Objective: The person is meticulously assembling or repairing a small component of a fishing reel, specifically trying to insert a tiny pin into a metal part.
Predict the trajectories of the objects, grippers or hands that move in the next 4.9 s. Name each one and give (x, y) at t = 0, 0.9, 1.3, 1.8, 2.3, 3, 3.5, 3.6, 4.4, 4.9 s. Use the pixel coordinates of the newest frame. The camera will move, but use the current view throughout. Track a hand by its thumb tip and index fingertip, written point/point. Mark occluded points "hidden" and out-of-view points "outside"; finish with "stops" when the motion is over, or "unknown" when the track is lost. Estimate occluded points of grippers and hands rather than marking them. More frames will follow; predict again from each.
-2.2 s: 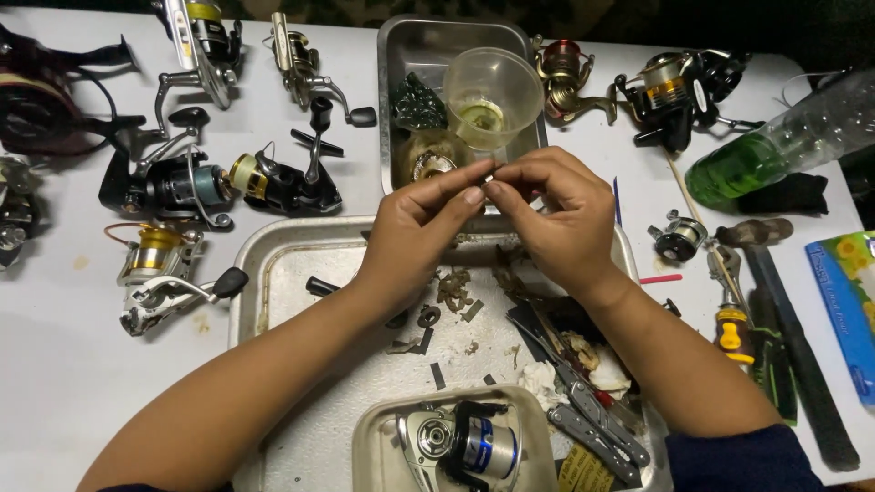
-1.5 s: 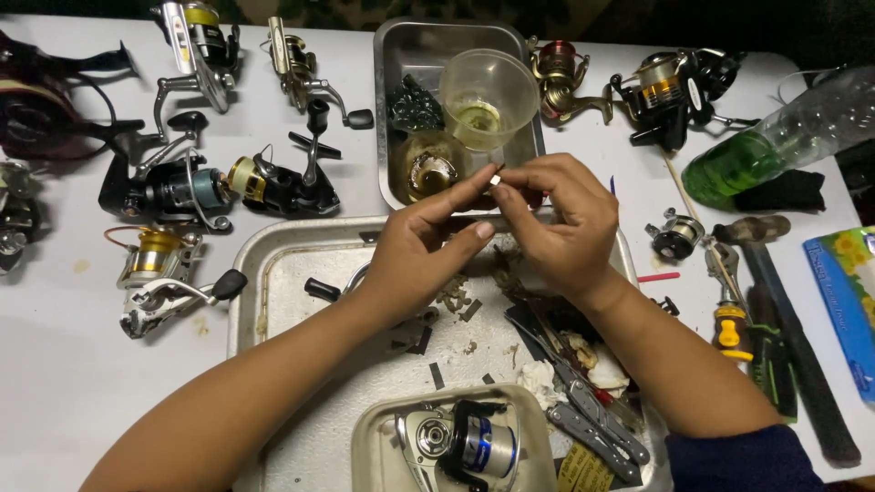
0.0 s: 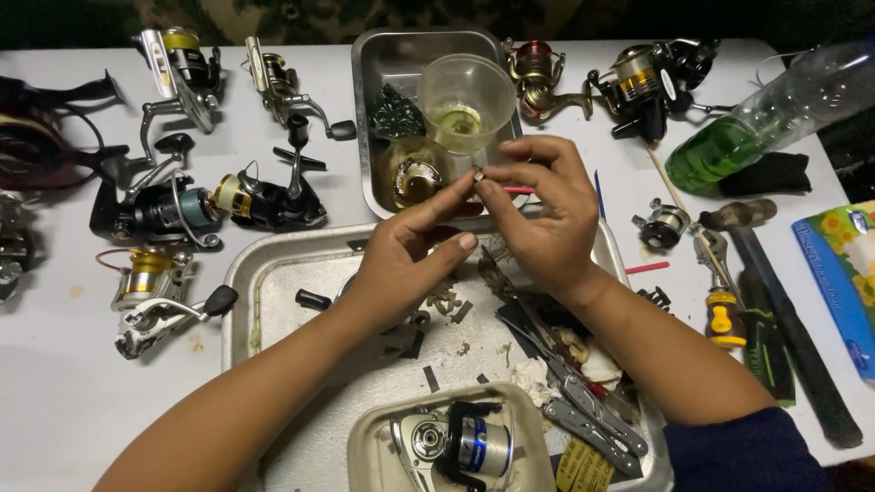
left hand: (470, 238)/(467, 166) (480, 246)/(477, 170) (474, 244)/(472, 171) (474, 248)/(470, 171) (480, 251)/(479, 172) stops

